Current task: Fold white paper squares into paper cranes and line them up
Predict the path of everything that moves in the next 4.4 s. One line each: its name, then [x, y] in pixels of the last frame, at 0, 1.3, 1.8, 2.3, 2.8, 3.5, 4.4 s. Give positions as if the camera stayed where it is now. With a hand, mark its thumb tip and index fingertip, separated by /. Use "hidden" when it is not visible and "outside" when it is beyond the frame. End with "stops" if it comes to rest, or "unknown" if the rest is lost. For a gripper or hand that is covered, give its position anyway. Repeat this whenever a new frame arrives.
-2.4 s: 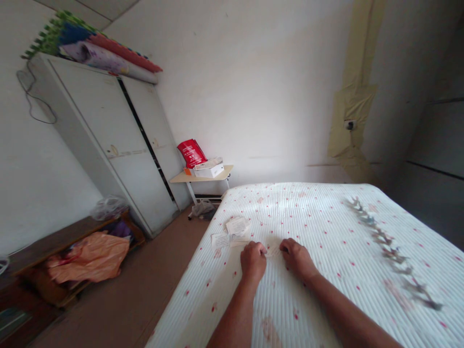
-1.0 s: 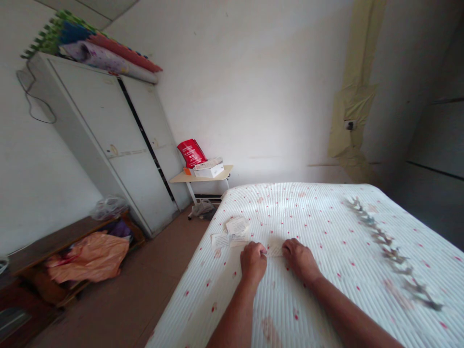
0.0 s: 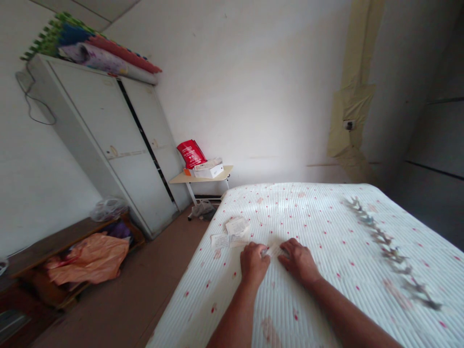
right hand: [283, 255]/[281, 251] [283, 255]/[280, 249] [285, 255]/[281, 250] [286, 255]/[281, 251] [284, 256]/[282, 256] [280, 252]/[280, 260] [277, 252]/[284, 262]

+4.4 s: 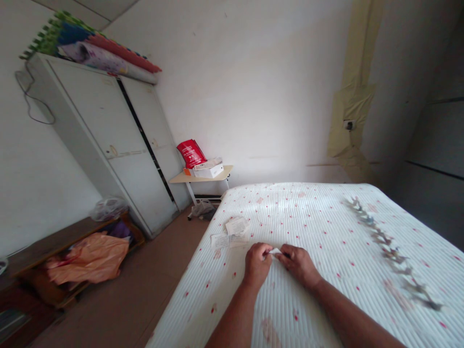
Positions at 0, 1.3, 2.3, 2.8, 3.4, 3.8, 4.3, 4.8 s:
left hand: [267, 256]/[273, 252] [266, 256]/[271, 256] [272, 263]/[283, 263] [274, 267]/[280, 264] [270, 260]/[274, 265] [271, 257]/[271, 261] [269, 258]/[269, 259] [270, 259]/[276, 257]
right hand: [278, 252]/[284, 262] [278, 254]/[286, 263] [291, 252]/[283, 251] [296, 257]/[285, 258] [287, 252]/[289, 261] [284, 247]/[287, 253] [280, 247]/[285, 250] [281, 246]/[284, 249]

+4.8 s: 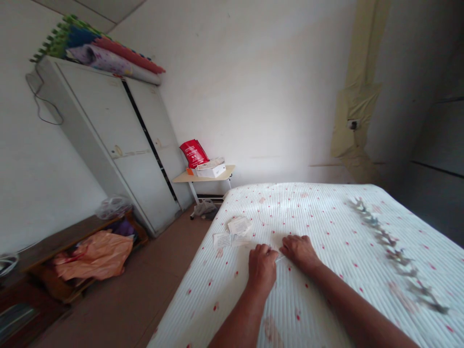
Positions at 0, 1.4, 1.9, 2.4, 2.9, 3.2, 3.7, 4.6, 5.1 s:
right hand: [283, 246]/[286, 249] [286, 252]/[286, 250] [287, 253]/[288, 254] [286, 250]/[290, 253] [290, 252]/[290, 252] [295, 252]/[292, 253] [298, 250]/[296, 252] [304, 247]/[300, 251] [286, 253]/[285, 255]

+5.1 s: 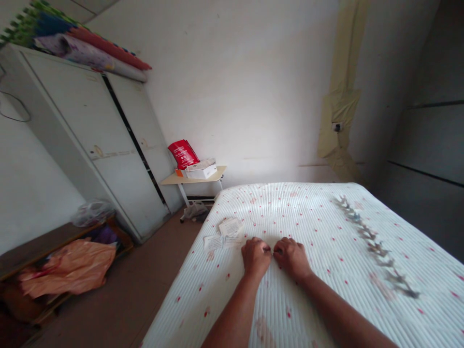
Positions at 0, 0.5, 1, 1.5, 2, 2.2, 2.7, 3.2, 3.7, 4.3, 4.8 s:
left hand: [266, 252]/[269, 252] [261, 251]/[264, 251] [256, 252]/[262, 250] [264, 252]/[262, 250] [264, 253]/[266, 248] [264, 253]/[266, 248] [264, 253]/[266, 246] [264, 251]/[268, 248] stops
right hand: [277, 252]/[276, 254] [279, 253]/[277, 253] [279, 253]/[277, 253] [282, 252]/[278, 253] [276, 253]/[275, 243] [278, 251]/[275, 242] [279, 250]/[278, 252] [278, 248]/[276, 250] [279, 251]/[273, 250] [278, 249]/[273, 242] [278, 249]/[273, 244]

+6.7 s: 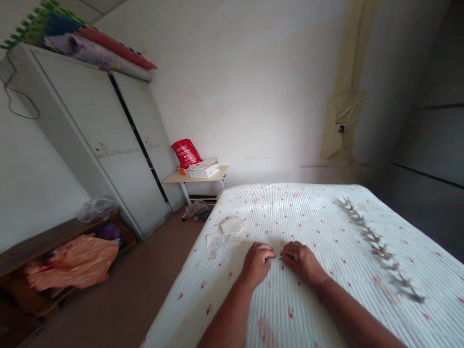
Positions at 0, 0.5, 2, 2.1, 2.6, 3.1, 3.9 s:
left hand: [268, 259]/[277, 256] [269, 248]/[271, 240] [271, 250]/[270, 249] [271, 251]/[270, 249] [272, 253]/[270, 248] [267, 253]/[270, 248] [271, 251]/[270, 249]
right hand: [283, 254]/[281, 260] [286, 248]/[287, 255] [282, 250]/[284, 249] stops

